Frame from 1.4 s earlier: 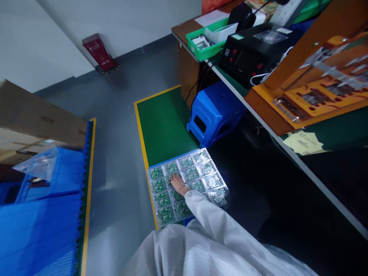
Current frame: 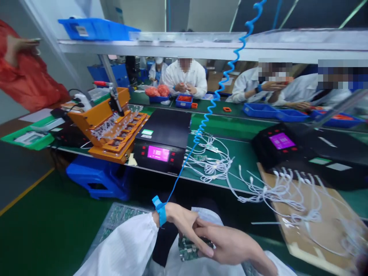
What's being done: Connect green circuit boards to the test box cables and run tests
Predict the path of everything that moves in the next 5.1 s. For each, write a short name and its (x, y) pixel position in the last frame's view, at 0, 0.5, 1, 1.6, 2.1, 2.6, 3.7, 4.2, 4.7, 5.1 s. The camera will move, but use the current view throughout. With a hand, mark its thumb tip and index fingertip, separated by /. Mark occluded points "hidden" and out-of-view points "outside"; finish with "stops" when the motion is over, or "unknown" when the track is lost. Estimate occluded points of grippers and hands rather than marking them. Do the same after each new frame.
bunch of green circuit boards: (193, 247) (258, 206) (252, 146) (238, 136) (237, 137) (238, 134) (236, 135) (241, 139) stops
white test cable: (233, 190) (233, 190) (228, 173) (223, 180) (230, 180) (238, 176) (237, 176) (236, 172) stops
right hand: (199, 251)/(191, 241) (263, 206)/(254, 188) (249, 164)/(243, 165) (236, 164)/(231, 163) (240, 159)/(239, 159) (248, 153)/(242, 154) (246, 152)/(238, 154) (257, 145)/(252, 143) (253, 144)/(251, 143) (254, 143)/(251, 143)

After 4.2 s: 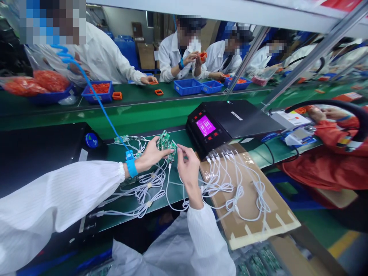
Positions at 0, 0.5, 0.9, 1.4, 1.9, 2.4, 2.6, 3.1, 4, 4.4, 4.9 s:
bunch of green circuit boards: (165, 142) (165, 142) (167, 142) (167, 141) (170, 141) (171, 140) (172, 139) (165, 140) (175, 151) (188, 157) (186, 163)
green circuit board: (171, 151) (169, 154) (169, 155) (168, 156) (169, 155) (170, 156) (171, 156) (182, 150) hidden hidden (187, 153)
thin white plastic stick: (177, 145) (175, 145) (176, 146) (178, 147) hidden hidden hidden (187, 176) (184, 167) (198, 170) hidden
left hand: (177, 151)/(167, 138) (178, 151)/(169, 139) (177, 151)/(169, 142) (177, 149)/(169, 139) (176, 150)/(170, 138) (178, 149)/(169, 135) (177, 149)/(170, 134) (173, 146)/(162, 134) (183, 155)/(169, 144) (199, 162)/(188, 152) (195, 167)/(184, 156)
right hand: (179, 149)/(176, 145) (177, 147)/(175, 144) (177, 146)/(175, 145) (179, 145)/(177, 144) (179, 144)/(177, 145) (178, 143)/(176, 144) (179, 142)/(176, 143) (187, 142)/(185, 143) (186, 180)/(186, 181) (197, 176)/(197, 177) (204, 198)/(205, 191)

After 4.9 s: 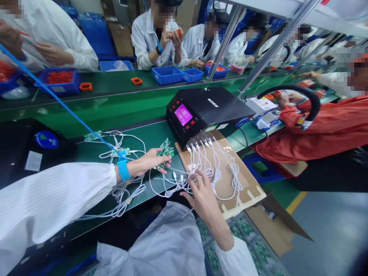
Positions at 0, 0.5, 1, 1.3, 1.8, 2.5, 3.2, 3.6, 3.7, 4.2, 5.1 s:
bunch of green circuit boards: (166, 155) (166, 161) (163, 154) (160, 152) (168, 143) (169, 143) (167, 141) (166, 139) (167, 139) (172, 140) (182, 152)
white test cable: (168, 180) (168, 180) (164, 182) (163, 179) (166, 176) (167, 177) (166, 176) (175, 170) (175, 170) (178, 172) (180, 180)
thin white plastic stick: hidden hidden hidden (175, 160) hidden hidden hidden (184, 157) (185, 156) (197, 155) (194, 151)
left hand: (173, 157)/(164, 148) (174, 166)/(163, 154) (173, 162)/(161, 151) (170, 155)/(160, 145) (176, 146)/(171, 140) (183, 151)/(172, 143) (177, 147)/(167, 140) (174, 142)/(168, 137) (174, 142)/(168, 137) (178, 144)/(173, 138) (187, 157)/(186, 149)
right hand: (185, 187)/(185, 179) (196, 193)/(191, 183) (168, 177)/(166, 175) (174, 168)/(173, 167) (174, 166)/(171, 167) (175, 166)/(172, 167) (177, 165)/(173, 165) (187, 162)/(184, 160) (191, 161)/(187, 159) (200, 157)/(195, 154) (196, 152)/(192, 149)

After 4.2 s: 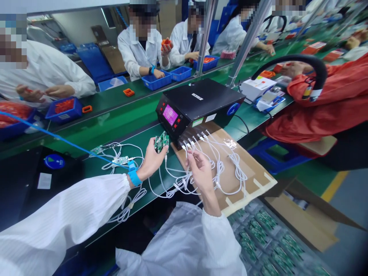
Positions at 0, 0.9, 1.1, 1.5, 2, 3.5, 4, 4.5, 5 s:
bunch of green circuit boards: (161, 142) (172, 151) (172, 151) (172, 152) (172, 152) (168, 146) (152, 144) (160, 153) (174, 160)
green circuit board: (166, 145) hidden hidden hidden hidden (173, 155) (165, 156) hidden hidden
white test cable: (170, 172) (171, 179) (171, 179) (172, 179) (171, 178) (169, 176) (164, 176) (162, 181) (162, 181)
left hand: (167, 144)/(162, 140) (177, 156)/(175, 148) (178, 155)/(176, 148) (178, 157)/(178, 149) (179, 155)/(177, 149) (182, 151)/(172, 150) (163, 144)/(156, 147) (171, 155)/(166, 157) (183, 163)/(178, 163)
right hand: (188, 154)/(186, 151) (184, 149)/(182, 147) (184, 149)/(182, 147) (185, 149)/(181, 147) (184, 148)/(180, 147) (179, 151)/(174, 151) (169, 149)/(166, 150) (191, 173)/(188, 172) (190, 168)/(188, 171)

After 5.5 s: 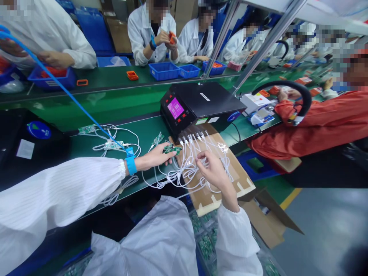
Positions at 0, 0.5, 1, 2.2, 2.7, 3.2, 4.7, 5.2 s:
bunch of green circuit boards: (172, 150) (177, 160) (181, 166) (178, 148) (177, 145) (177, 143) hidden hidden
white test cable: (193, 166) (198, 165) (205, 175) (183, 168) stops
thin white plastic stick: hidden (222, 136) (255, 152) hidden hidden hidden hidden hidden
left hand: (182, 155)/(176, 153) (187, 163)/(183, 161) (194, 160)/(192, 168) (183, 139)/(179, 140) unknown
right hand: (196, 159)/(197, 159) (209, 150)/(210, 153) (234, 150)/(231, 151) (184, 174)/(181, 171) (184, 172)/(182, 171) stops

